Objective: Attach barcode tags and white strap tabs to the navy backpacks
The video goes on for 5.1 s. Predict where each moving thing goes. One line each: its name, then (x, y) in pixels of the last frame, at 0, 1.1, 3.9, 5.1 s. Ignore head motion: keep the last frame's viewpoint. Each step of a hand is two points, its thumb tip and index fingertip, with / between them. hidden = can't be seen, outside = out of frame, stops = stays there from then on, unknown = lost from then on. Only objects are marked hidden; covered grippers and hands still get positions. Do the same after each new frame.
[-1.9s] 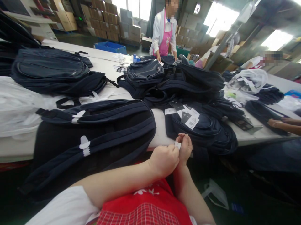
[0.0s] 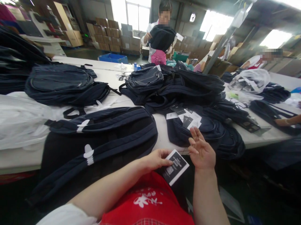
bunch of barcode hang tags: (174, 167) (165, 169) (115, 127) (105, 136)
navy backpack with white strap tabs: (96, 150) (96, 150) (103, 150) (98, 155)
left hand: (176, 165)/(178, 160) (173, 162)/(175, 145) (121, 120)/(123, 119) (114, 127)/(120, 125)
right hand: (198, 139)/(197, 129) (196, 136)/(191, 133) (141, 118)/(141, 122) (137, 127)/(137, 127)

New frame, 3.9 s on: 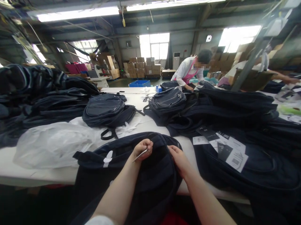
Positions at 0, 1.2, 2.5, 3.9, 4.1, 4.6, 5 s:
bunch of barcode hang tags: (141, 154) (132, 165) (144, 154) (160, 159) (152, 145) (164, 156) (173, 155)
navy backpack with white strap tabs: (128, 178) (124, 184) (121, 180) (123, 176) (125, 178) (125, 180) (128, 182)
left hand: (146, 147)/(148, 145) (141, 156)/(146, 153) (154, 144)/(161, 135) (173, 152)/(181, 143) (162, 139)/(171, 133) (175, 149)/(179, 143) (177, 151)/(179, 144)
right hand: (167, 146)/(166, 149) (163, 157)/(163, 156) unknown

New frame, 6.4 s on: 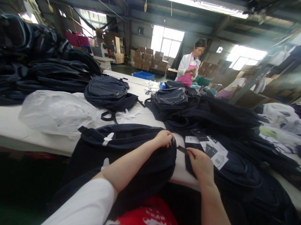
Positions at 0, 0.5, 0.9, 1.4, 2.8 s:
bunch of barcode hang tags: (184, 151) (206, 162) (164, 146) (157, 147) (152, 150)
navy backpack with white strap tabs: (121, 161) (121, 161) (124, 163) (126, 168) (120, 169)
left hand: (172, 138)/(175, 139) (171, 137)/(173, 138) (163, 126)/(168, 132) (137, 143)/(139, 142) (65, 184)/(75, 172)
right hand: (189, 151)/(186, 150) (215, 157)/(217, 155) (176, 137)/(177, 133) (160, 146)/(163, 134) (152, 161)/(153, 141)

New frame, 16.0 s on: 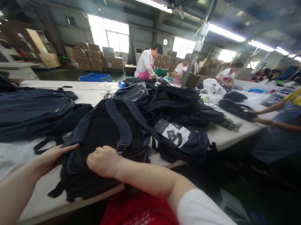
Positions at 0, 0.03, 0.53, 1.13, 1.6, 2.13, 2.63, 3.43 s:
navy backpack with plain straps: (107, 139) (107, 138) (107, 140) (107, 143) (101, 145) (103, 137) (96, 150) (100, 151)
left hand: (77, 145)/(79, 147) (78, 148)/(79, 149) (76, 147)/(75, 149) (87, 179)/(92, 172) (7, 185)/outside (70, 163)/(72, 154) (74, 162)/(74, 154) (71, 167)/(65, 159)
right hand: (90, 163)/(92, 164) (91, 164)/(93, 164) (134, 155)/(132, 148) (133, 159)/(134, 146) (128, 160)/(130, 147) (128, 141)/(126, 135) (120, 166)/(123, 141) (122, 150)/(127, 145)

